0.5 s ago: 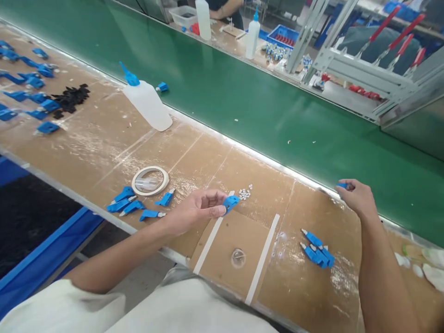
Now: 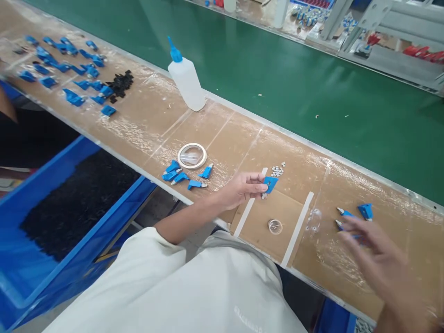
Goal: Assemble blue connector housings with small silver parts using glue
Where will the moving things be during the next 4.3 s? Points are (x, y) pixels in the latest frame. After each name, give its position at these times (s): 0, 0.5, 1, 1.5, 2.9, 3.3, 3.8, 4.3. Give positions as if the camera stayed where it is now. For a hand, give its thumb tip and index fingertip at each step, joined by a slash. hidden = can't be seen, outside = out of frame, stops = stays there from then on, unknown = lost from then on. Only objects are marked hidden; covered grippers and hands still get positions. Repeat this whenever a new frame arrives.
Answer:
blue connector housing: (270, 184) (271, 192) (272, 197) (273, 199) (280, 214) (278, 212) (264, 192) (259, 189)
left hand: (272, 189)/(268, 187) (272, 194)/(269, 195) (267, 200)/(272, 201) (270, 203)/(270, 203) (277, 216)/(274, 218) (275, 214)/(273, 215) (258, 195)/(260, 195) (254, 190)/(258, 191)
right hand: (337, 229)/(338, 218) (281, 224)/(278, 224) (283, 236)/(276, 233) (285, 230)/(284, 236) (290, 231)/(288, 237) (297, 231)/(295, 236) (289, 223)/(290, 218) (290, 164)/(286, 167)

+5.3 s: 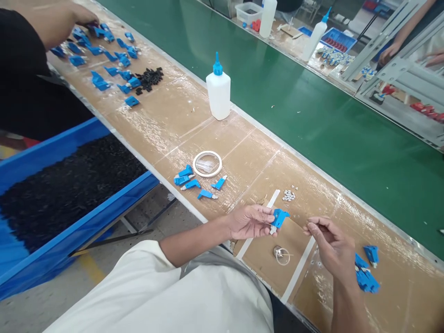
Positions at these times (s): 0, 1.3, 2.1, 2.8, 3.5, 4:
blue connector housing: (280, 218) (300, 248) (302, 251) (303, 250) (303, 253) (309, 265)
small silver part: (305, 228) (299, 266) (302, 267) (300, 263) (297, 265) hidden
left hand: (276, 221)/(278, 220) (305, 259)/(297, 252) (313, 265)/(300, 255) (310, 264)/(298, 253) (310, 266)/(298, 256) (317, 279)/(303, 267)
right hand: (310, 224)/(307, 223) (306, 272)/(308, 268) (305, 272)/(307, 271) (299, 269)/(303, 270) (298, 267)/(304, 268) (304, 276)/(306, 267)

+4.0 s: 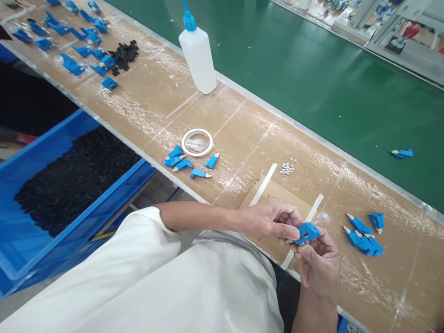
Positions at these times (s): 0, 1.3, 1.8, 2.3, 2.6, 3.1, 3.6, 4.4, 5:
blue connector housing: (307, 232) hidden (271, 91) stops
blue connector housing: (403, 154) (403, 154) (385, 163) (369, 171) (309, 194) (303, 192) (298, 191) (296, 228) (296, 230)
thin glue applicator stick: (283, 229) (283, 229) (283, 229) (283, 229) (283, 229) (284, 228) (286, 234) (315, 244) (305, 240)
left hand: (310, 240)/(299, 233) (309, 103)/(302, 94) (378, 151)/(388, 146) (370, 179)/(378, 168) (315, 200)/(316, 187) (309, 196)/(309, 188) (300, 192)/(302, 187) (298, 222)/(298, 229) (297, 223)/(297, 229)

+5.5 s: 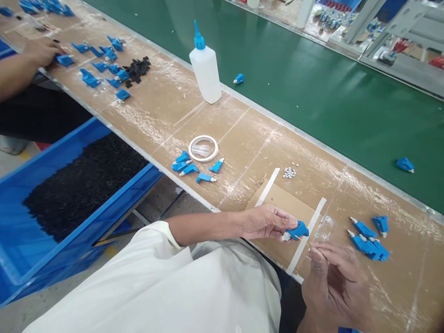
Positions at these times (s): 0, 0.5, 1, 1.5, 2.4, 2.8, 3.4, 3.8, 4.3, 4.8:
blue connector housing: (298, 230) (290, 223) (286, 195) (282, 180) (279, 174) (278, 181) (280, 190) (286, 204) (291, 213) (297, 217)
blue connector housing: (404, 165) (404, 165) (404, 165) (387, 150) (354, 196) stops
thin glue applicator stick: (307, 241) (299, 237) (289, 233) stops
small silver part: hidden hidden hidden hidden hidden (294, 169) (330, 206) (334, 227) (333, 235) (322, 246)
left hand: (301, 223)/(298, 232) (293, 215)/(296, 225) (288, 189)/(290, 198) (282, 173)/(286, 182) (278, 166)/(283, 176) (278, 172)/(283, 181) (281, 183)/(289, 191) (287, 199)/(294, 205) (292, 207)/(298, 214) (296, 211)/(306, 214)
right hand: (311, 245)/(315, 253) (306, 240)/(307, 242) (358, 198)/(355, 201) (372, 159)/(372, 161) (300, 165)/(300, 174) (302, 173)/(299, 177) (336, 205)/(327, 202) (344, 227)/(327, 228) (337, 237)/(327, 231) (325, 246)/(326, 242)

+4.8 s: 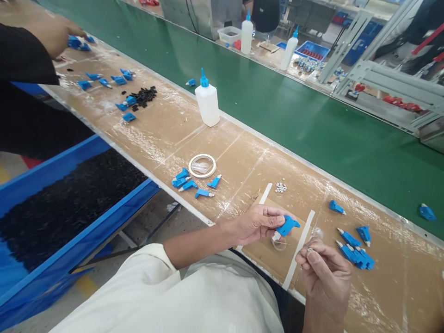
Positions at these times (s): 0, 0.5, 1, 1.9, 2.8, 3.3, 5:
blue connector housing: (287, 226) (278, 224) (284, 226) (290, 228) (290, 234) (296, 241) (255, 115)
blue connector housing: (426, 212) (426, 212) (426, 212) (426, 212) (426, 212) (426, 212) (348, 174)
small silver part: (309, 250) (296, 245) (289, 243) (283, 237) (281, 241) hidden hidden
left hand: (285, 219)/(295, 224) (281, 216)/(287, 220) (285, 220)/(291, 219) (288, 226)/(293, 216) (286, 236)/(292, 225) (292, 244)/(297, 233) (364, 175)/(352, 170)
right hand: (310, 250)/(312, 247) (298, 249)/(297, 245) (293, 246)/(294, 242) (285, 241)/(287, 240) (282, 246)/(283, 247) (286, 251)/(293, 248) unknown

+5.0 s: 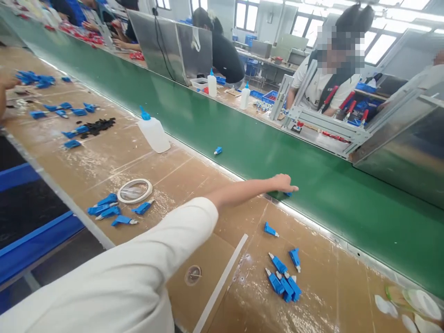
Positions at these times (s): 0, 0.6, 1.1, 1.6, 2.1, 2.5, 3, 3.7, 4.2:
blue connector housing: (287, 192) (247, 216) (90, 330) (115, 303) (124, 304) (104, 292) (105, 251) (146, 240) (150, 244)
thin glue applicator stick: (195, 275) (195, 275) (195, 275) (195, 275) (195, 275) (195, 275) (195, 275) (194, 263) (184, 269)
left hand: (294, 192)/(286, 188) (254, 209)/(257, 209) (127, 305)/(180, 269) (161, 277)/(171, 276) (132, 305)/(172, 276) (141, 274)/(170, 269) (131, 248)/(164, 234) (164, 236)/(184, 230) (174, 239)/(179, 243)

